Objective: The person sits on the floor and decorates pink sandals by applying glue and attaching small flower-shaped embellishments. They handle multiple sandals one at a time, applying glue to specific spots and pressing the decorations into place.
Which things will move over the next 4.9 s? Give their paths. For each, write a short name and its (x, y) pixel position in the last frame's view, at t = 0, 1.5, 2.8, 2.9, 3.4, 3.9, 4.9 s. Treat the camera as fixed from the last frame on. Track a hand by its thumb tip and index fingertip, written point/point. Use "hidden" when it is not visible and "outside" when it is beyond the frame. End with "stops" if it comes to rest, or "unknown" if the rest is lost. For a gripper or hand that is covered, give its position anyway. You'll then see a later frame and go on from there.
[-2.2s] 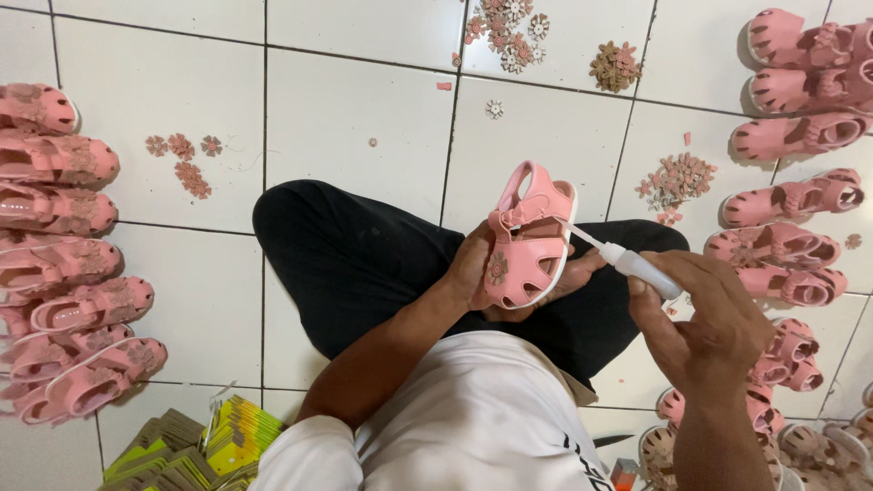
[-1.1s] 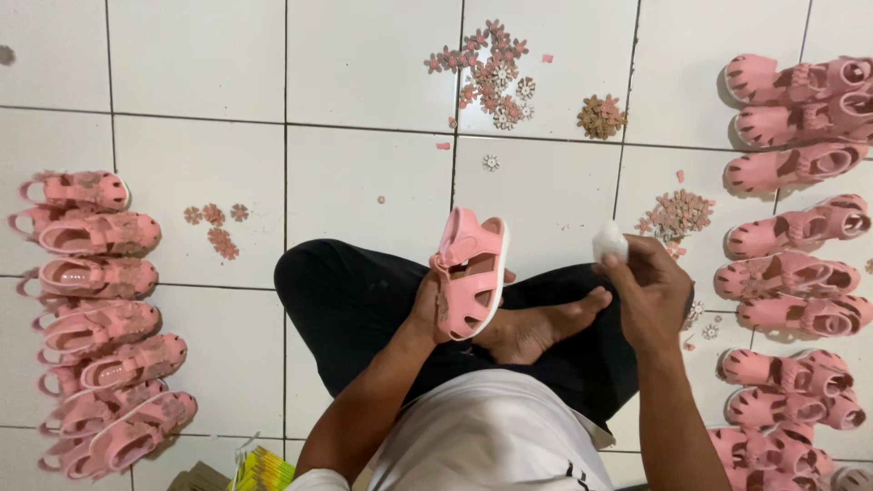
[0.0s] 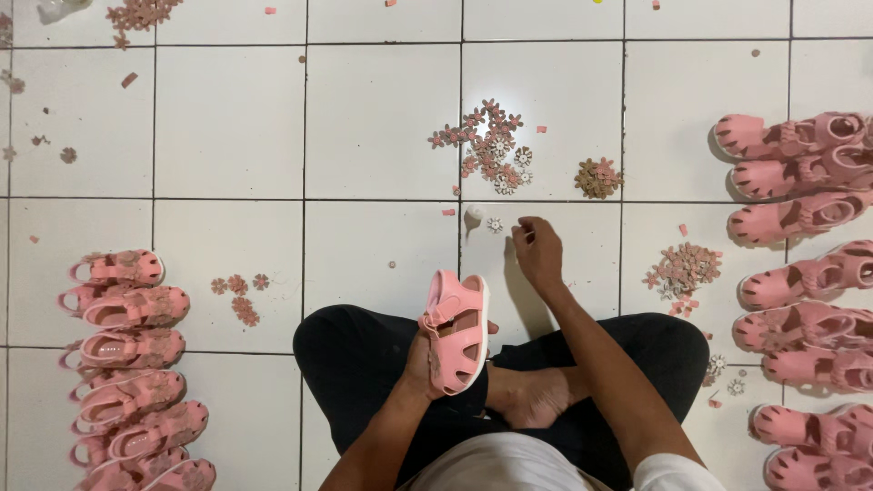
pink child's sandal: (457, 331) (474, 313) (513, 347) (512, 347) (513, 373) (510, 394) (503, 401)
pink-brown flower embellishment: hidden (535, 211) (521, 328) (520, 328) (534, 353) hidden hidden
left hand: (432, 310)/(477, 308) (452, 294)/(493, 288) (499, 329)/(510, 277) (497, 319)/(513, 279) (512, 346)/(546, 323) (526, 342)/(538, 368) (533, 353)/(536, 386)
right hand: (510, 219)/(517, 210) (543, 211)/(540, 201) (535, 330)/(540, 326) (534, 330)/(539, 328) (560, 372)/(550, 325) (547, 399)/(536, 385) (547, 411)/(542, 398)

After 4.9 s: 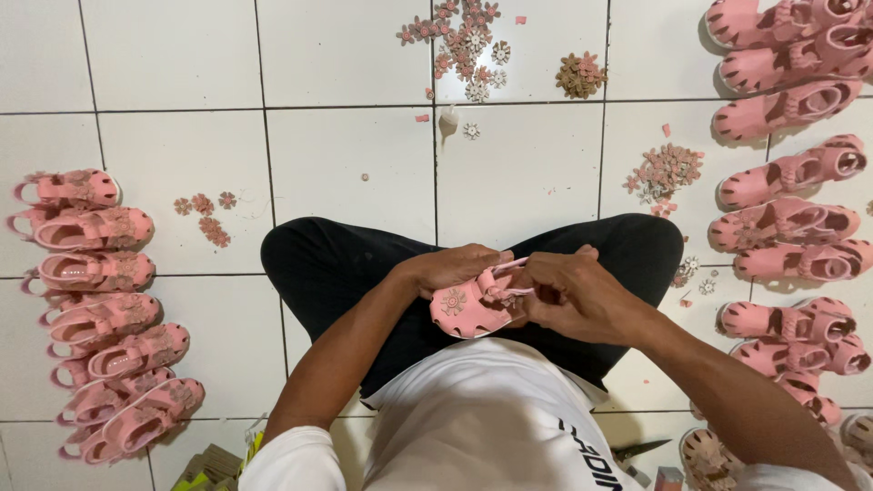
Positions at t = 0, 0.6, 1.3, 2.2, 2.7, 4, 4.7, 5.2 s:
pink child's sandal: (480, 300) (473, 306) (440, 239) (448, 191) (444, 194) (450, 189) stops
small white glue bottle: (447, 123) (447, 123) (447, 123) (509, 234) (588, 244) (574, 256) stops
left hand: (511, 253)/(514, 289) (486, 254)/(509, 286) (410, 205)/(460, 210) (451, 226)/(441, 177) (442, 225)/(433, 179) (454, 227)/(435, 167) stops
right hand: (523, 302)/(518, 291) (504, 312)/(499, 304) (476, 154)/(489, 127) (517, 243)/(506, 229) (589, 252)/(588, 226) (576, 263)/(582, 240) stops

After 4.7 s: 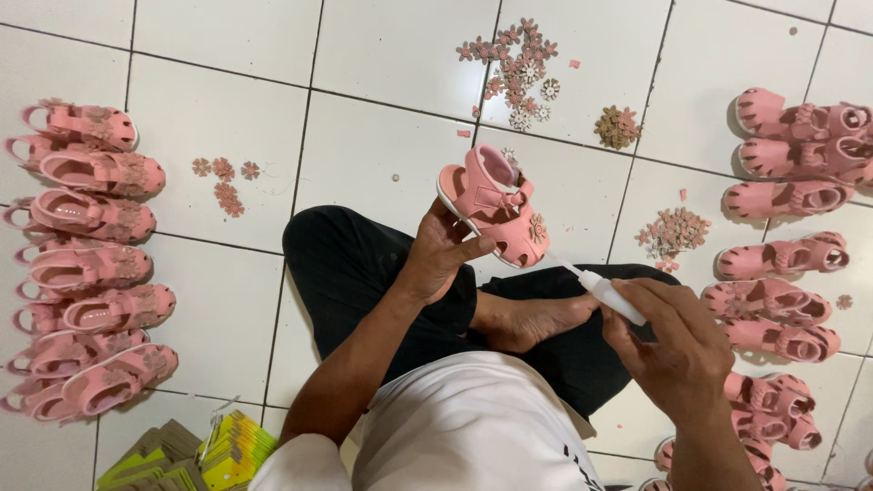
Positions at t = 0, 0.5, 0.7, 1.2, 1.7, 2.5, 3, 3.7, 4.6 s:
pink child's sandal: (494, 207) (493, 209) (493, 208) (490, 209) (456, 208) (356, 235) (276, 275) (269, 258) (304, 228)
small white glue bottle: (610, 296) (606, 294) (607, 298) (604, 299) (600, 194) (578, 172) stops
pink-brown flower embellishment: hidden hidden hidden hidden hidden hidden hidden (266, 202) (345, 251)
left hand: (491, 246)/(480, 186) (492, 247)/(479, 188) (490, 246)/(478, 186) (488, 246)/(475, 187) (455, 239)/(443, 188) (364, 267)/(345, 219) (285, 294)/(263, 267) (279, 280)/(258, 255) (321, 257)/(298, 219)
right hand: (607, 302)/(621, 282) (603, 302)/(619, 281) (607, 302)/(620, 282) (603, 306)/(616, 286) (594, 195)/(605, 185) (557, 189)/(566, 187) (262, 207)/(265, 193) (264, 197)/(265, 182) (363, 251)/(365, 244)

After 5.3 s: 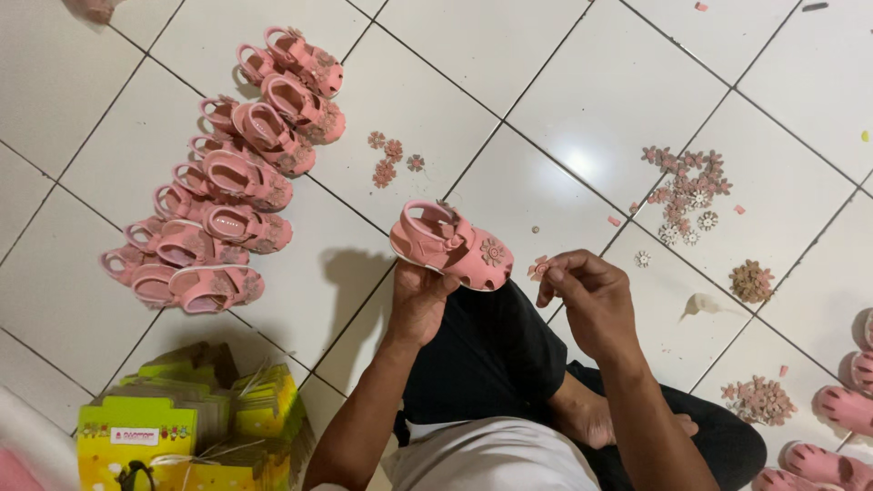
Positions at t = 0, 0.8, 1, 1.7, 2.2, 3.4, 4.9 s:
pink child's sandal: (452, 247) (463, 258) (464, 259) (501, 266) (556, 280) (658, 332) (595, 293)
pink-brown flower embellishment: (540, 267) (493, 286) (495, 285) (517, 301) (533, 314) (620, 342) (567, 303)
left hand: (455, 279)/(445, 233) (472, 290)/(456, 243) (473, 292)/(456, 244) (484, 291)/(490, 241) (523, 261)/(544, 281) (643, 295)/(676, 316) (576, 255)/(613, 276)
right hand: (550, 272)/(544, 272) (509, 288)/(512, 289) (510, 288)/(513, 290) (574, 293)/(580, 272) (537, 329)/(555, 334) (713, 394)/(738, 381) (677, 299)/(722, 297)

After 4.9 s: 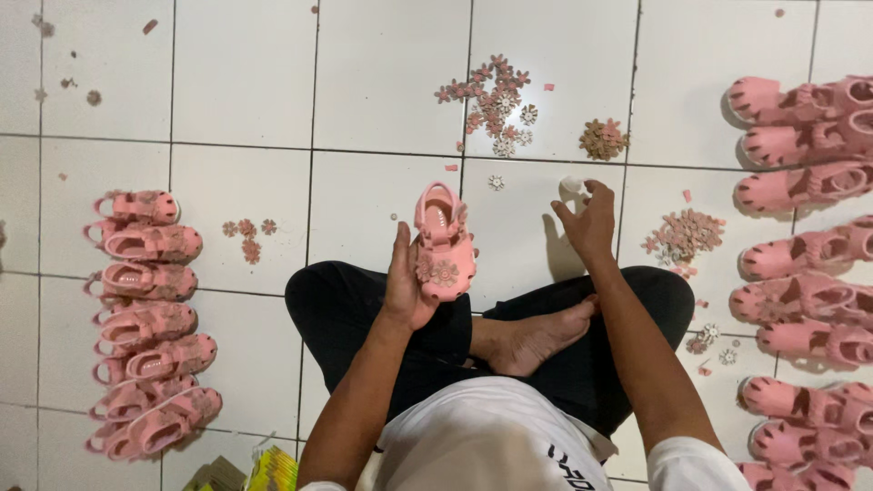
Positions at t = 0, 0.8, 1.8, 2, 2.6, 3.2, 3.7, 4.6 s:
pink child's sandal: (443, 244) (491, 224) (491, 232) (491, 234) (492, 234) (490, 235) (492, 236) (483, 237)
small white glue bottle: (574, 188) (623, 294) (586, 320) (585, 320) (588, 322) (588, 323) (585, 318) (592, 314)
pink-brown flower embellishment: hidden (505, 196) (504, 205) (504, 206) (504, 208) (503, 210) (504, 211) (493, 212)
pink-brown flower embellishment: (424, 267) (467, 255) hidden hidden hidden hidden hidden hidden
left hand: (400, 225)/(453, 220) (452, 212)/(499, 206) (451, 221)/(499, 210) (450, 222)/(498, 210) (452, 222)/(502, 213) (451, 224)/(499, 214) (451, 226)/(495, 213) (442, 229)/(480, 217)
right hand: (549, 196)/(585, 169) (622, 300)/(625, 282) (585, 322)/(600, 302) (585, 323)/(599, 304) (589, 325)/(602, 304) (588, 326)/(601, 308) (586, 325)/(600, 304) (588, 321)/(600, 301)

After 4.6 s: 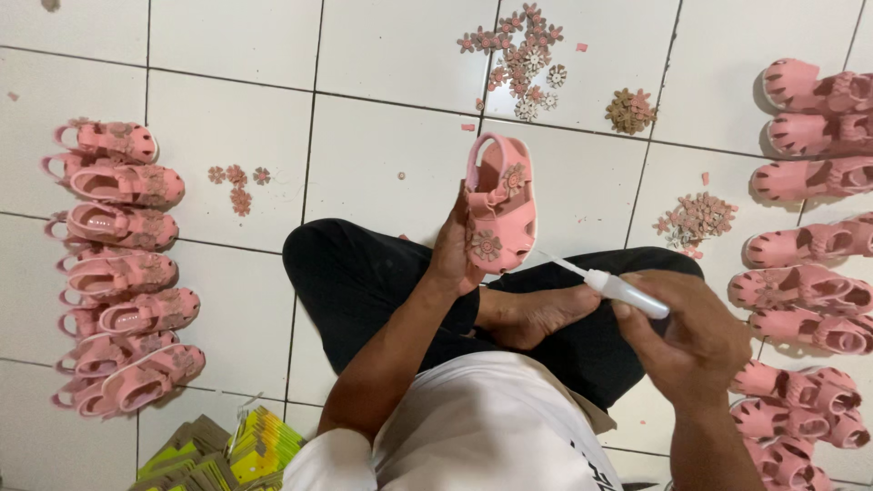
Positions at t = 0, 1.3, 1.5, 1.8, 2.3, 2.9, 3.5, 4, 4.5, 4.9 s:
pink child's sandal: (501, 205) (546, 225) (589, 260) (628, 292) (653, 299) (650, 280) (634, 259) (624, 255) (622, 267) (626, 295)
small white glue bottle: (626, 293) (555, 173) (550, 164) stops
pink-brown flower embellishment: (514, 179) (560, 206) (605, 245) (645, 283) (673, 292) (675, 270) (665, 249) (654, 249) hidden hidden
pink-brown flower embellishment: hidden hidden hidden hidden hidden (609, 286) (592, 278) (583, 278) (580, 282) hidden
pink-brown flower embellishment: hidden (689, 325) (689, 325) (711, 337) (742, 358) (724, 352) (664, 310) (658, 307) (634, 311) (609, 326)
left hand: (459, 193)/(499, 183) (539, 211)/(560, 225) (580, 245)/(593, 253) (631, 278)/(636, 282) (656, 284)/(661, 286) (636, 242)/(661, 257) (608, 223)/(643, 251) (594, 222)/(622, 242) (609, 226)/(628, 250) (625, 255)/(629, 288)
right hand: (617, 300)/(633, 280) (662, 332)/(675, 330) (659, 332)/(684, 329) (687, 327)/(702, 326) (719, 358)/(726, 350) (704, 357)/(701, 345) (660, 315)/(651, 314) (648, 307)/(643, 311) (658, 315)/(657, 308) (601, 335)/(599, 347)

